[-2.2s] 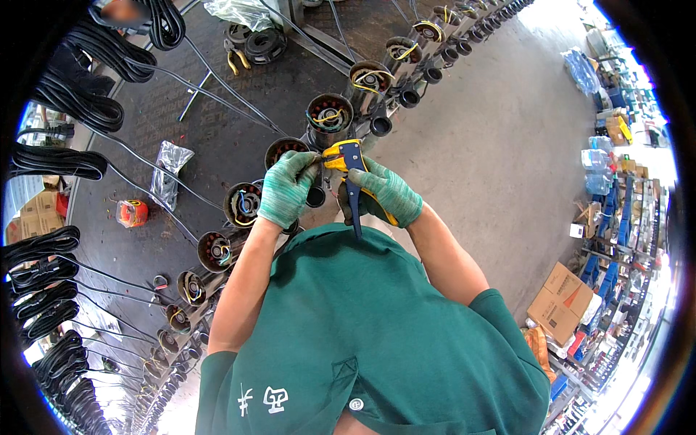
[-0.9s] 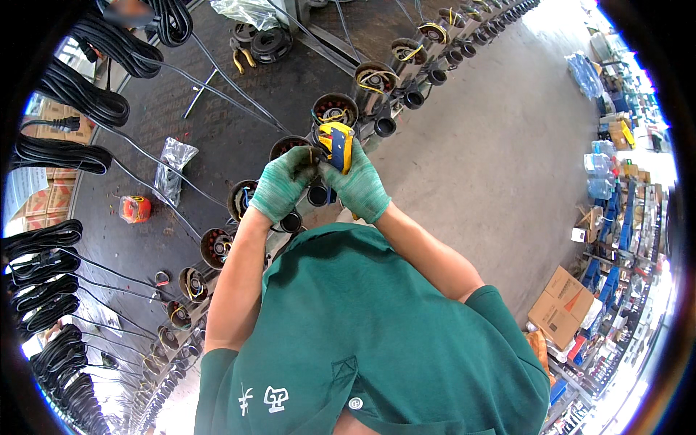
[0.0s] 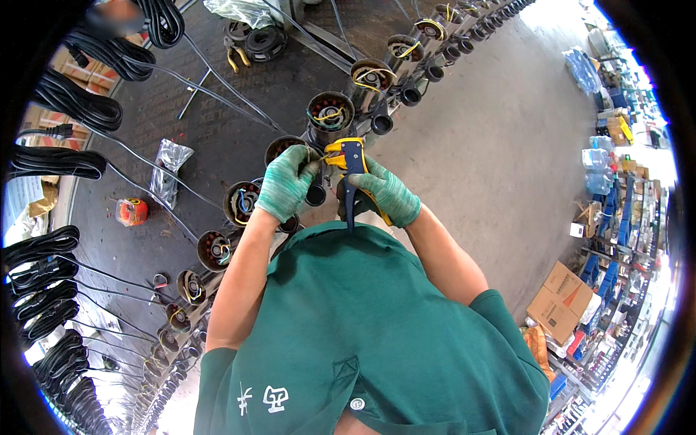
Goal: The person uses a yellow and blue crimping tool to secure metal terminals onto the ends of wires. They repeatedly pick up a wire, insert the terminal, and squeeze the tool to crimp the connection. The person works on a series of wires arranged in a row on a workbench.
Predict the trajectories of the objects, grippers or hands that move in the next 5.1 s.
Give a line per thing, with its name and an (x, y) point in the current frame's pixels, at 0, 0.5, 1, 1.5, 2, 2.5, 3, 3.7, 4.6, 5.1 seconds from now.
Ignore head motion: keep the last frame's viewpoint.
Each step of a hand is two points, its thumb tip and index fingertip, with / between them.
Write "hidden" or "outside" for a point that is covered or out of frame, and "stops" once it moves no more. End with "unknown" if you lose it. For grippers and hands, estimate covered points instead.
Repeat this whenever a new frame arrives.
yellow and blue crimping tool: (351, 167) (348, 168) (368, 166) (392, 154) (396, 143) (390, 125) (388, 122) (404, 134) (393, 127) (408, 131)
bunch of motor lead wires: (319, 160) (318, 161) (319, 162) (289, 153) stops
bunch of motor lead wires: (328, 114) (328, 114) (328, 114) (328, 114) (357, 105) (363, 112) (359, 113) (364, 111) (366, 115) (370, 112)
left hand: (314, 166)/(314, 158) (314, 168)/(313, 158) (315, 167)/(314, 159) (307, 128)/(306, 114) (351, 116)/(348, 109) (347, 122)/(351, 111) (349, 120)/(352, 111) (352, 118)/(355, 112) (361, 125)/(364, 115) (361, 122)/(364, 114)
right hand: (350, 179)/(340, 159) (348, 178)/(339, 166) (370, 174)/(355, 156) (391, 158)/(380, 147) (397, 147)/(383, 135) (395, 136)/(375, 119) (394, 130)/(374, 120) (404, 139)/(388, 126) (396, 127)/(381, 130) (399, 137)/(394, 121)

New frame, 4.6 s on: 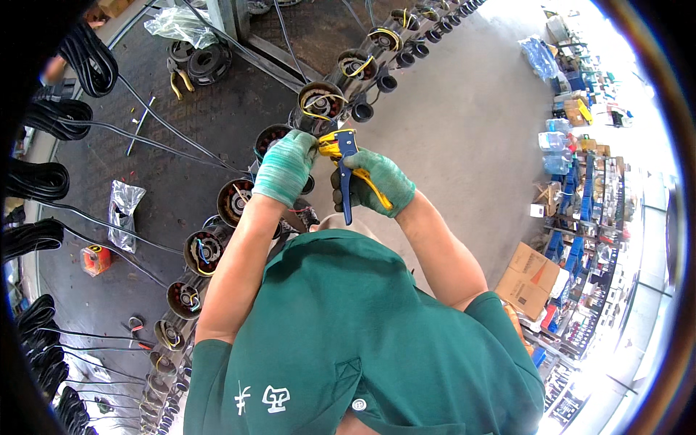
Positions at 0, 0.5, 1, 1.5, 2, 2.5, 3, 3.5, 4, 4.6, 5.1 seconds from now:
yellow and blue crimping tool: (346, 157) (362, 159) (336, 130) (383, 112) (343, 145) (339, 143) (350, 142) (333, 142) (329, 134) (338, 143) (336, 140)
bunch of motor lead wires: (318, 145) (321, 142) (318, 139) (305, 139) (307, 138) (306, 141) (310, 137) (302, 137) stops
left hand: (312, 153)/(314, 142) (312, 150)/(315, 141) (310, 157)/(316, 144) (299, 148)/(300, 136) (297, 146)/(299, 135) (301, 147)/(299, 135) (299, 147)/(299, 136) (295, 144)/(296, 135) (293, 141)/(293, 133) (298, 143)/(297, 134) (300, 148)/(298, 135)
right hand: (349, 158)/(333, 158) (352, 168)/(346, 147) (317, 146)/(322, 115) (380, 127)/(374, 100) (350, 148)/(321, 145) (345, 144)/(324, 147) (355, 150)/(332, 138) (330, 156)/(317, 136) (325, 150)/(315, 134) (342, 153)/(317, 144) (337, 151)/(318, 140)

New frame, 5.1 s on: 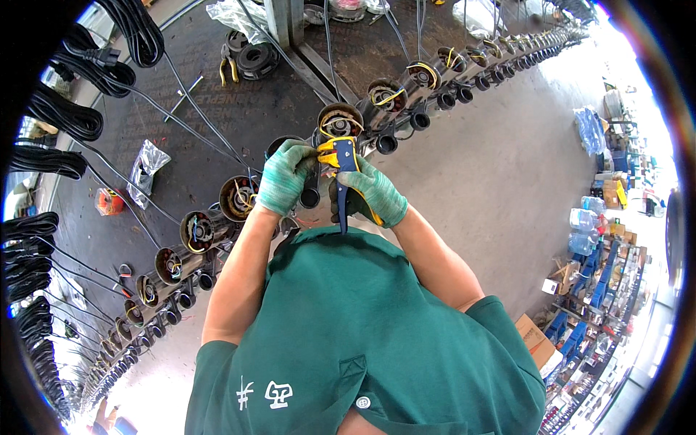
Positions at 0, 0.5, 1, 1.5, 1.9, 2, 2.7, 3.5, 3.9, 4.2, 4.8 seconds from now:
yellow and blue crimping tool: (345, 164) (349, 168) (347, 170) (347, 167) (357, 159) (353, 150) (371, 126) (362, 162) (365, 168) (362, 170) (334, 160)
bunch of motor lead wires: (315, 154) (320, 156) (318, 157) (317, 160) (320, 158) (321, 158) (317, 154) (295, 160) (295, 160) (297, 159) (311, 170)
left hand: (312, 163)/(313, 150) (313, 166)/(317, 155) (313, 165)/(315, 154) (314, 164)/(315, 154) (312, 164)/(315, 153) (313, 165)/(315, 154) (310, 162)/(313, 152) (252, 151)/(248, 141) (269, 160)/(259, 162) (299, 171)/(293, 167) (306, 178)/(306, 166)
right hand: (340, 175)/(330, 160) (347, 178)/(331, 164) (342, 182)/(332, 164) (342, 180)/(332, 166) (342, 181)/(348, 148) (338, 172)/(350, 138) (355, 145)/(369, 111) (351, 177)/(355, 153) (354, 182)/(356, 161) (352, 184)/(354, 162) (321, 182)/(327, 147)

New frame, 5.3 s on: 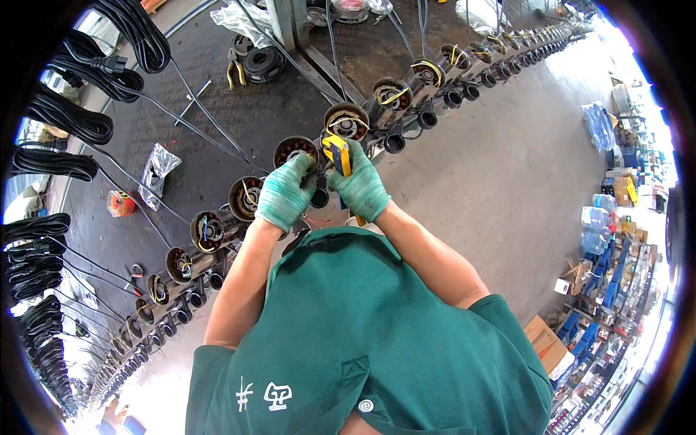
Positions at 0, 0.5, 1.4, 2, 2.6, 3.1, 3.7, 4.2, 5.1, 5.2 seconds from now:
yellow and blue crimping tool: (338, 157) (361, 166) (345, 173) (356, 176) (347, 177) (369, 177) (411, 164) (381, 155) (405, 152) (401, 148)
bunch of motor lead wires: (345, 124) (345, 124) (345, 124) (345, 124) (345, 124) (345, 124) (356, 123) (350, 140) (357, 139) (356, 131)
left hand: (314, 178)/(314, 164) (314, 172)/(313, 158) (312, 175)/(313, 165) (315, 175)/(316, 164) (316, 179)/(318, 166) (314, 175)/(318, 165) (347, 126)/(352, 111) (345, 145)/(345, 136) (349, 142)/(353, 134) (347, 137)/(349, 130)
right hand: (328, 174)/(331, 145) (351, 170)/(344, 153) (347, 171)/(334, 169) (354, 184)/(345, 164) (344, 188)/(336, 170) (369, 188)/(355, 164) (408, 182)/(401, 154) (382, 167)/(367, 146) (393, 164)/(390, 145) (382, 165)/(385, 146)

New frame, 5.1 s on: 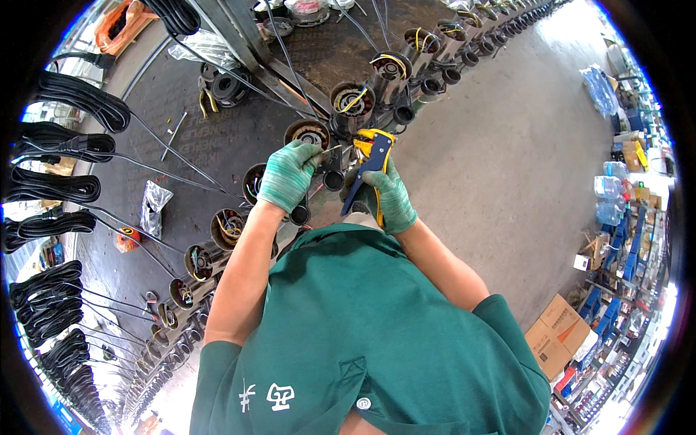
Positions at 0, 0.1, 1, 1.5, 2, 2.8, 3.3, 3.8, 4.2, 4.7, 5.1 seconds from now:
yellow and blue crimping tool: (375, 158) (370, 153) (336, 130) (351, 168) (340, 162) (341, 143) (327, 134) (351, 152) (335, 154) (334, 149) (371, 154)
bunch of motor lead wires: (324, 152) (321, 144) (315, 154) (314, 157) (314, 160) (306, 148) (310, 148) (309, 147) (307, 150) stops
left hand: (316, 158)/(318, 148) (313, 153)/(313, 145) (310, 159)/(312, 146) (306, 156)/(308, 145) (307, 161)/(309, 148) (299, 149)/(298, 141) (308, 157)/(306, 141) (304, 152)/(302, 142) (302, 156)/(302, 145) stops
right hand: (363, 173)/(360, 152) (352, 175)/(355, 154) (325, 153)/(331, 131) (345, 174)/(338, 161) (336, 167)/(328, 161) (324, 167)/(332, 140) (320, 153)/(330, 132) (336, 162)/(335, 146) (330, 165)/(322, 152) (331, 162)/(323, 153) (357, 173)/(363, 145)

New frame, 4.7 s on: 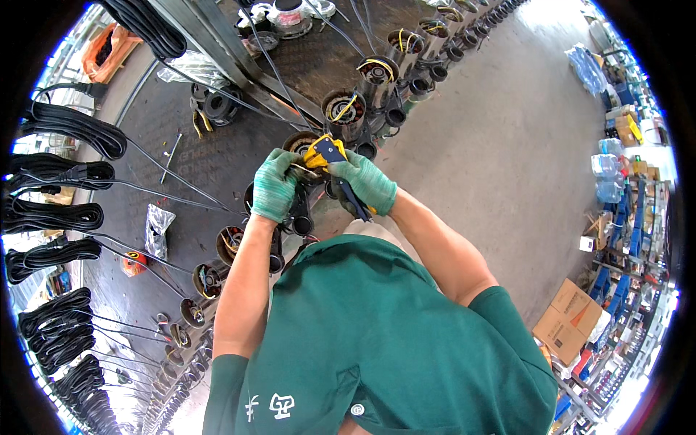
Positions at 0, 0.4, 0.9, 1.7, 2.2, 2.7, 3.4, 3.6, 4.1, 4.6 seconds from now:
yellow and blue crimping tool: (331, 159) (368, 160) (402, 179) (389, 142) (385, 141) (381, 137) (401, 137) (403, 123) (381, 124) (381, 127)
bunch of motor lead wires: (346, 108) (346, 108) (344, 107) (344, 117) (355, 126) (351, 126) (351, 114) (343, 116) (353, 120) (353, 121)
left hand: (297, 171)/(299, 159) (297, 168)/(298, 158) (333, 120)/(321, 101) (347, 132)/(345, 114) (351, 134)/(347, 118) (349, 134)/(345, 121) (347, 129)/(347, 119) (342, 126)/(341, 116) (345, 129)/(347, 120) (346, 129)/(348, 120)
right hand: (329, 171)/(320, 163) (355, 180)/(358, 152) (396, 196)/(396, 180) (383, 162)/(380, 141) (384, 152)/(372, 144) (380, 145)/(371, 141) (400, 144)/(387, 139) (396, 132)/(387, 125) (386, 136)/(368, 129) (383, 137)/(371, 130)

